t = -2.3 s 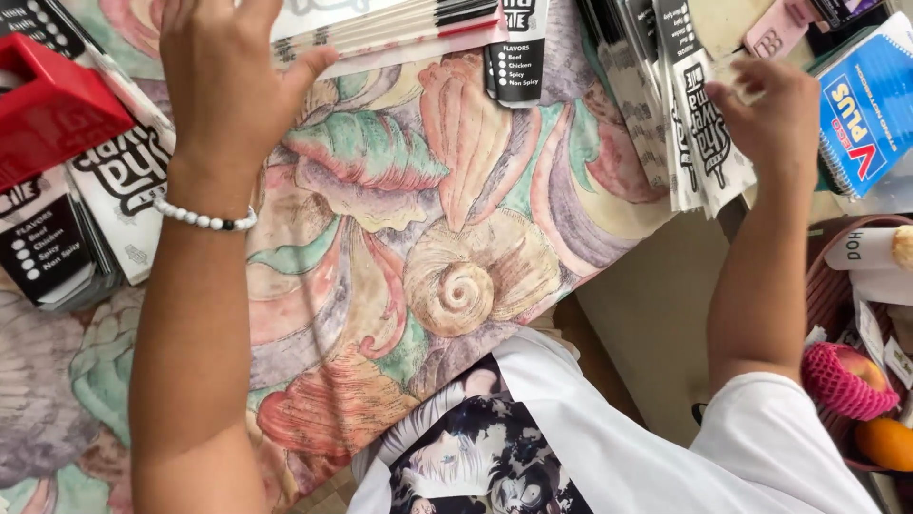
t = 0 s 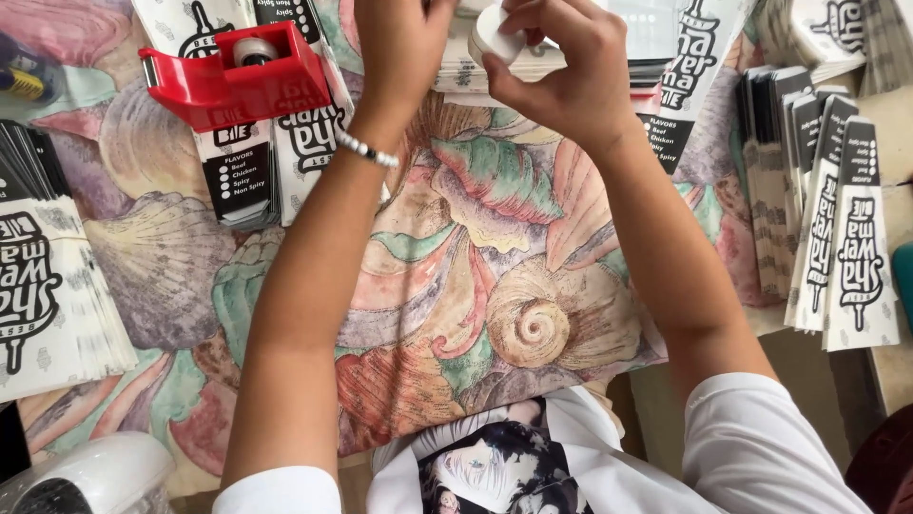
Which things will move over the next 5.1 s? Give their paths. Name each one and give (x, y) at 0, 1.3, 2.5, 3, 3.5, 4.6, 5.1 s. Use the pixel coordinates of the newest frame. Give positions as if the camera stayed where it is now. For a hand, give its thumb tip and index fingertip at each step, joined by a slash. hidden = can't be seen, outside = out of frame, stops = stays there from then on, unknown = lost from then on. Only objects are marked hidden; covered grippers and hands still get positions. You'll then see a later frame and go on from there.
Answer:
printed shawarma paper wrapper: (639, 29) (551, 121) (532, 140) (529, 134) (525, 161) (530, 311) (520, 303)
right hand: (493, 55)/(506, 32) (640, 123)/(643, 104) (604, 149)/(607, 122) (575, 77)/(603, 41) (580, 78)/(585, 91) (518, 230)/(513, 224) (550, 224)/(549, 218)

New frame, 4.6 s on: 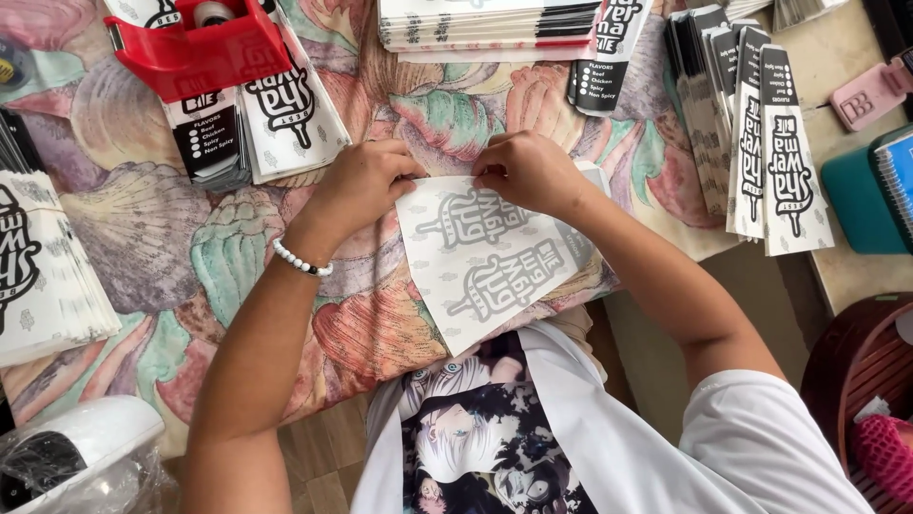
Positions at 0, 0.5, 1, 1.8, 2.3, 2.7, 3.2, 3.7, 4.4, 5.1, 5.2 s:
left hand: (413, 186)/(420, 181) (409, 186)/(410, 184) (406, 172)/(407, 171) (402, 176)/(425, 180) (421, 183)/(434, 180) (389, 176)/(380, 184) (440, 203)/(455, 171) (440, 209)/(455, 172) (440, 210)/(473, 175) (448, 208)/(483, 172) (452, 211)/(484, 171)
right hand: (480, 181)/(475, 177) (510, 173)/(509, 168) (544, 174)/(537, 169) (551, 181)/(511, 180) (538, 173)/(478, 169) (540, 174)/(477, 169) (550, 181)/(492, 171) (588, 174)/(548, 171) (570, 186)/(530, 171) (594, 196)/(578, 179) (610, 189)/(603, 183)

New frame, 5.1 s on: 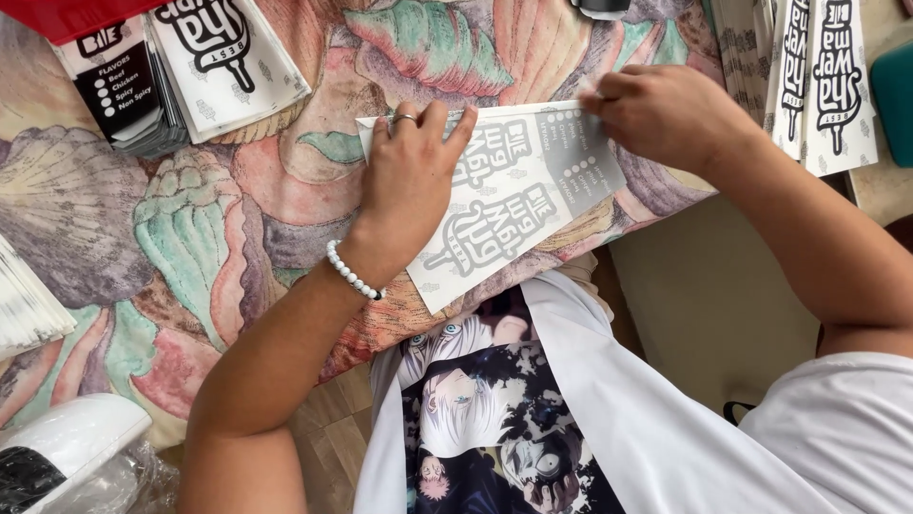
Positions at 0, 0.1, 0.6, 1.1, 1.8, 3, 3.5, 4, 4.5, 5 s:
printed shawarma paper wrapper: (492, 194) (492, 193) (487, 198) (490, 194) (495, 195) (484, 195) (482, 195) (489, 193) (504, 206) (540, 148)
left hand: (430, 156)/(468, 108) (435, 159)/(469, 106) (423, 156)/(439, 116) (404, 129)/(424, 134) (427, 153)/(446, 110) (403, 157)/(434, 114) (406, 157)/(430, 114) (516, 159)/(498, 94) (510, 168)/(490, 122) (475, 151)/(469, 130)
right hand: (600, 127)/(580, 107) (619, 117)/(610, 110) (503, 134)/(495, 109) (564, 86)/(544, 89) (595, 103)/(545, 106) (558, 120)/(554, 119) (547, 123)/(537, 109) (615, 120)/(604, 82) (641, 124)/(652, 92) (609, 174)/(681, 85)

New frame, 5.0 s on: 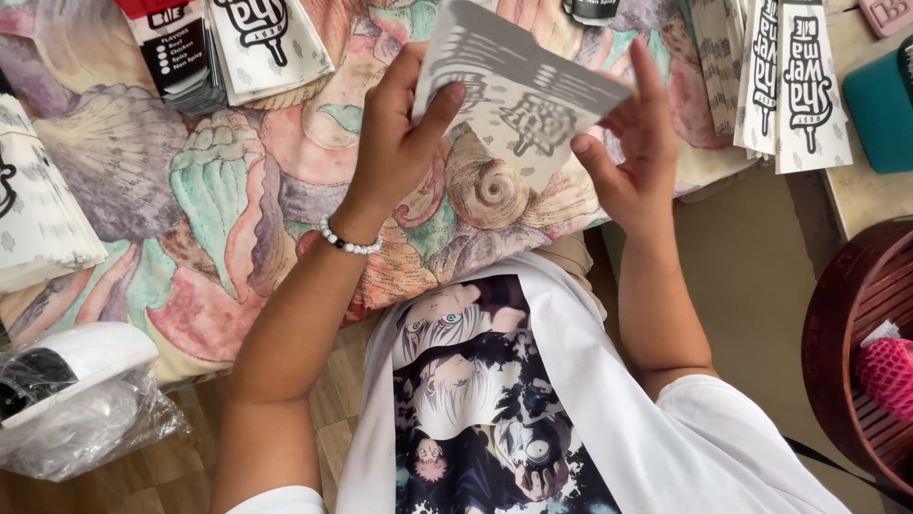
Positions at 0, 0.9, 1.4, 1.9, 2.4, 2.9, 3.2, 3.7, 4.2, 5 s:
printed shawarma paper wrapper: (516, 94) (510, 98) (482, 100) (513, 107) (513, 118) (500, 118) (499, 116) (506, 115) stops
left hand: (460, 89)/(458, 81) (393, 74)/(392, 29) (391, 94)/(397, 83) (408, 120)/(414, 109) (429, 164)/(434, 159) (421, 168)/(428, 162) stops

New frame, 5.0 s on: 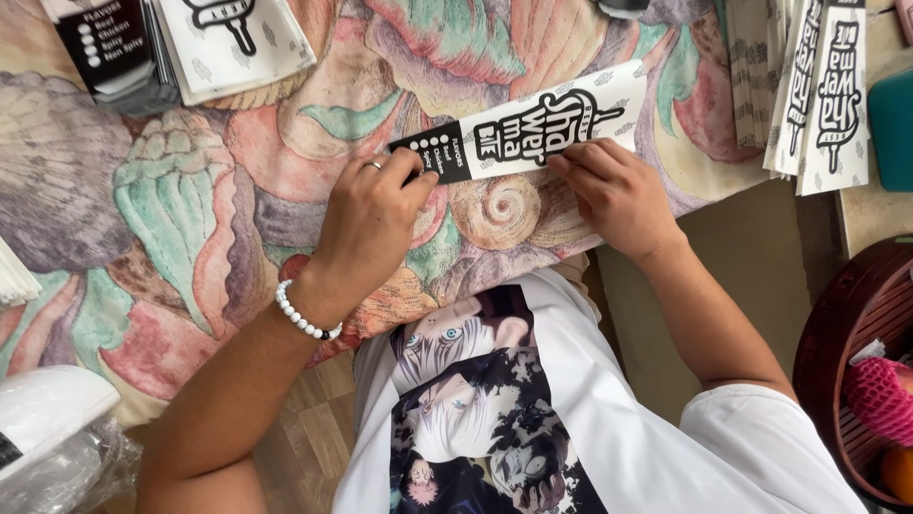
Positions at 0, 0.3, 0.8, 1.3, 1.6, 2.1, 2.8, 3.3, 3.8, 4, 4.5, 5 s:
left hand: (422, 184)/(432, 183) (425, 178)/(432, 173) (422, 185)/(430, 184) (421, 180)/(428, 185) (424, 177)/(431, 179) (430, 181)/(432, 181) (424, 181)/(423, 181) (454, 216)/(479, 170) (429, 182)/(440, 176) (422, 180)/(445, 178) (434, 187)/(459, 179) (398, 195)/(459, 165)
right hand: (568, 168)/(555, 164) (570, 168)/(562, 163) (574, 168)/(575, 164) (582, 164)/(583, 161) (594, 159)/(591, 157) (575, 164)/(564, 154) (522, 110)/(513, 104) (575, 120)/(579, 91) (604, 158)/(590, 152) (605, 163)/(586, 155) (526, 163)/(499, 136) (562, 87)/(549, 85)

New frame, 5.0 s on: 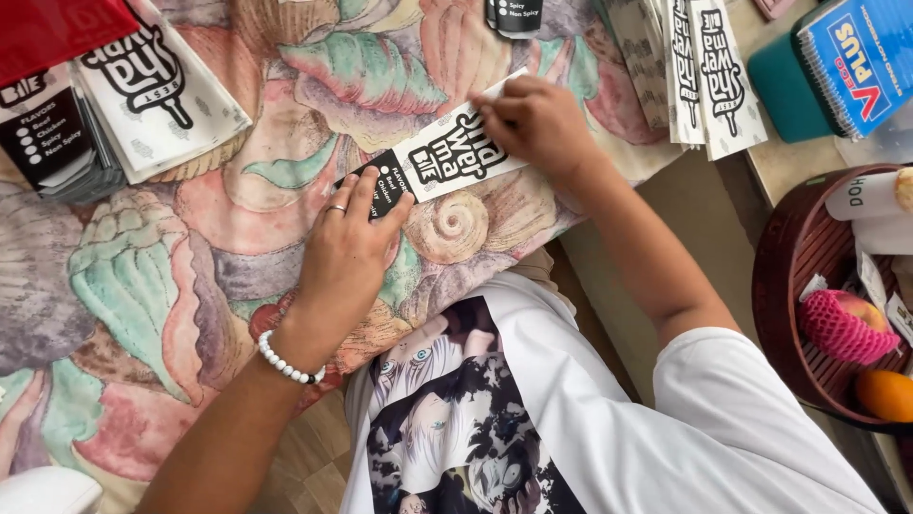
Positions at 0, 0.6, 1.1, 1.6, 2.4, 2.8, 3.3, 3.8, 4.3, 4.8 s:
left hand: (355, 232)/(406, 194) (379, 211)/(394, 186) (367, 220)/(377, 194) (366, 218)/(380, 193) (363, 217)/(377, 199) (381, 213)/(408, 202) (365, 211)/(403, 200) (362, 217)/(401, 200) (375, 215)/(416, 194) (389, 235)/(428, 190)
right hand: (483, 109)/(473, 109) (491, 184)/(487, 180) (537, 163)/(525, 164) (502, 169)/(490, 161) (476, 185)/(467, 184) (480, 183)/(464, 182) (503, 175)/(499, 172) (520, 169)/(513, 167) (464, 156)/(443, 146) (585, 83)/(553, 78)

